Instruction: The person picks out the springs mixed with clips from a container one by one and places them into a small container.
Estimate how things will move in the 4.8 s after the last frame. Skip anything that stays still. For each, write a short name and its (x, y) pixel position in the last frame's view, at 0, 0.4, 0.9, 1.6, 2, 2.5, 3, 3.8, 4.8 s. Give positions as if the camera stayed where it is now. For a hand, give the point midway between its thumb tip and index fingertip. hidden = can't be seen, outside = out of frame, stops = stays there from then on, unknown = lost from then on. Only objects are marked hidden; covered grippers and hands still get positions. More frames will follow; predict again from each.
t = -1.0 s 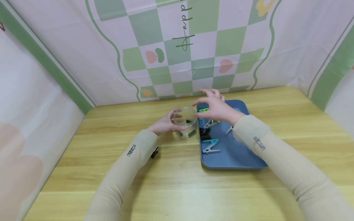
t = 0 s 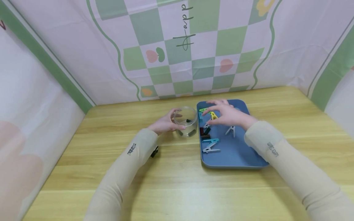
right hand: (212, 119) (214, 125) (217, 130) (217, 131) (217, 132) (218, 132) (219, 133) (219, 133) (220, 129)

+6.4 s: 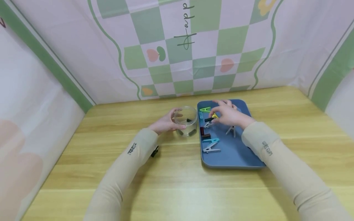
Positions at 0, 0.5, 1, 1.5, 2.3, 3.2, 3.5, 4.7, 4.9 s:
black spring: (209, 120) (208, 114) (197, 111) (191, 113) hidden hidden hidden hidden hidden
right hand: (219, 121) (217, 116) (207, 112) (200, 113) (197, 112) unknown

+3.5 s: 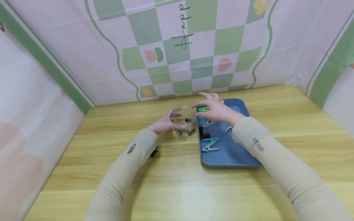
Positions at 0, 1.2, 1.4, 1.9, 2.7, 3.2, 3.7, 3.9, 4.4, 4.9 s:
right hand: (202, 111) (209, 115) (209, 117) (210, 124) (212, 132) (213, 133) stops

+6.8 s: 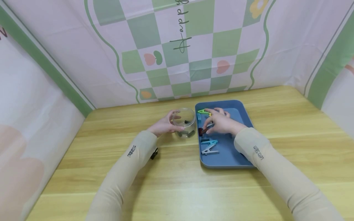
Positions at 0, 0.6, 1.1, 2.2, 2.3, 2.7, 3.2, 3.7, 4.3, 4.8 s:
brown spring: (205, 131) (203, 128) (205, 124) (198, 113) (196, 113) (192, 113) (189, 114) (186, 115) hidden hidden
right hand: (213, 132) (212, 129) (214, 125) (207, 114) (206, 114) (201, 114) unknown

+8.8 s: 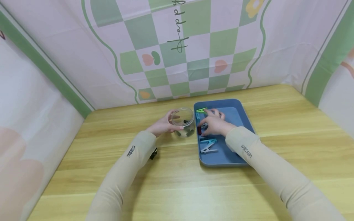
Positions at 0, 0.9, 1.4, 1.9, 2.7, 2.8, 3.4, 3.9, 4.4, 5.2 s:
red spring: (199, 131) (200, 130) (201, 129) (201, 129) (201, 124) (201, 124) (201, 122) (202, 118) (201, 116) (197, 112)
right hand: (208, 131) (208, 131) (209, 130) (209, 130) (209, 124) (209, 124) (209, 122) (210, 120) (209, 117) (205, 112)

